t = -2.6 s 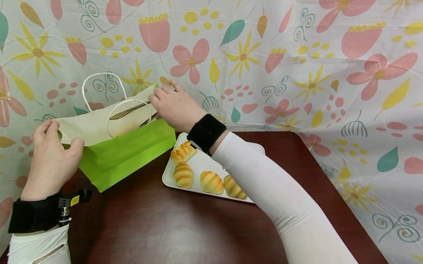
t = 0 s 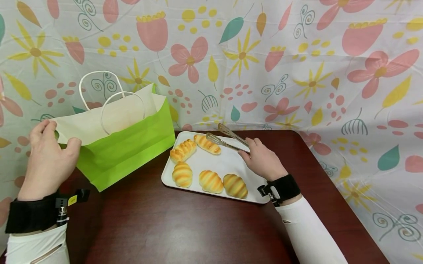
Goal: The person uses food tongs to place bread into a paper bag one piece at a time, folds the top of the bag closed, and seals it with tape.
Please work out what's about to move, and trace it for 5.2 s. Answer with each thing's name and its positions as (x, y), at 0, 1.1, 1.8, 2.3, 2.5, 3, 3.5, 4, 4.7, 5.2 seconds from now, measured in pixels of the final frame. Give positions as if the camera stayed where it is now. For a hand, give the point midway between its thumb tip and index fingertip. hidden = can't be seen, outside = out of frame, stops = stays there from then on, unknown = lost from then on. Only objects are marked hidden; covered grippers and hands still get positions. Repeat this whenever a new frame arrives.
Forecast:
metal food tongs: (233, 141) (231, 151) (229, 151) (229, 151) (229, 151) (229, 150) (229, 150) (230, 149) (232, 146) (232, 143)
long striped croissant: (208, 144) (208, 144) (208, 144) (208, 144) (208, 144) (208, 144) (206, 142) (207, 141) (208, 138) (208, 135)
right hand: (250, 146) (246, 157) (246, 159) (246, 159) (246, 158) (246, 158) (246, 158) (248, 156) (249, 154) (250, 151)

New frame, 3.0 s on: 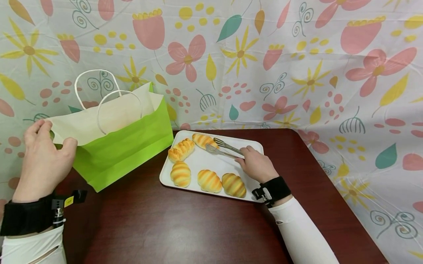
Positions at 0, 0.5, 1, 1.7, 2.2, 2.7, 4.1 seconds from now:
metal food tongs: (227, 150) (228, 149) (229, 148) (231, 145) (230, 142) (230, 140) (228, 133)
long striped croissant: (205, 142) (205, 142) (206, 141) (206, 138) (206, 134) (205, 131) (201, 122)
right hand: (245, 158) (245, 157) (246, 155) (248, 153) (248, 150) (248, 148) (248, 143)

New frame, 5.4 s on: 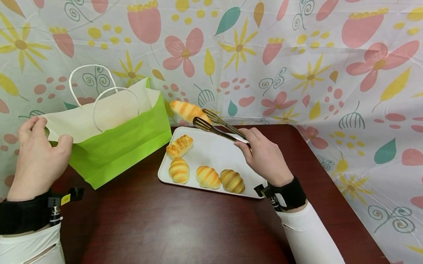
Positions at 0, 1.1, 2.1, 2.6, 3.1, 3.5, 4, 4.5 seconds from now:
metal food tongs: (222, 126) (208, 113) (180, 91) (166, 83) (151, 89) (138, 95) (128, 103) (120, 111)
long striped croissant: (190, 113) (173, 100) (144, 88) (133, 87) (122, 100) (115, 109) (108, 120) (104, 128)
right hand: (244, 138) (234, 124) (211, 94) (199, 82) (180, 78) (166, 80) (153, 88) (143, 96)

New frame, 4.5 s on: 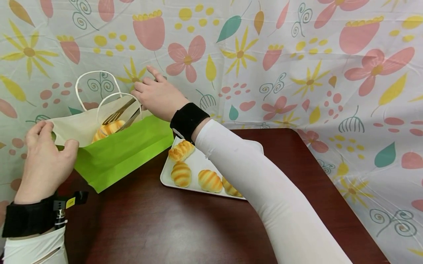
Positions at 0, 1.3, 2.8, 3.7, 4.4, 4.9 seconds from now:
metal food tongs: (124, 115) (114, 128) (128, 112) (172, 98) (201, 118) (206, 134)
right hand: (146, 101) (135, 107) (151, 95) (198, 90) (224, 114) (225, 126)

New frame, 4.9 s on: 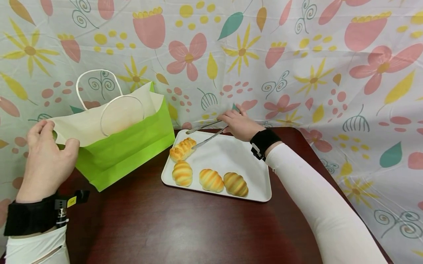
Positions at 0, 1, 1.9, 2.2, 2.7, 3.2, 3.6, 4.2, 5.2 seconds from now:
metal food tongs: (207, 133) (196, 137) (200, 141) (205, 143) (208, 146) (206, 147) (206, 148) (207, 148) (212, 137)
braided golden bread: (182, 150) (182, 150) (182, 150) (183, 150) (185, 151) (185, 151) (185, 151) (184, 151) (190, 137)
right hand: (227, 125) (215, 127) (220, 134) (224, 138) (228, 145) (224, 146) (223, 148) (225, 148) (233, 140)

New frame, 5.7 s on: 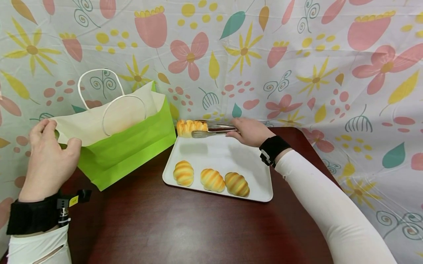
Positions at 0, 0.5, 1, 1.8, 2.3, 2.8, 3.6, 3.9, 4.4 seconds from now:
metal food tongs: (215, 129) (215, 121) (214, 111) (207, 93) (195, 87) (180, 88) (161, 93) (155, 100) (146, 103)
braided golden bread: (192, 128) (192, 119) (190, 110) (182, 92) (166, 85) (149, 88) (129, 98) (126, 108) (117, 114)
right hand: (236, 133) (237, 125) (237, 116) (231, 97) (222, 93) (208, 91) (191, 95) (185, 97) (174, 98)

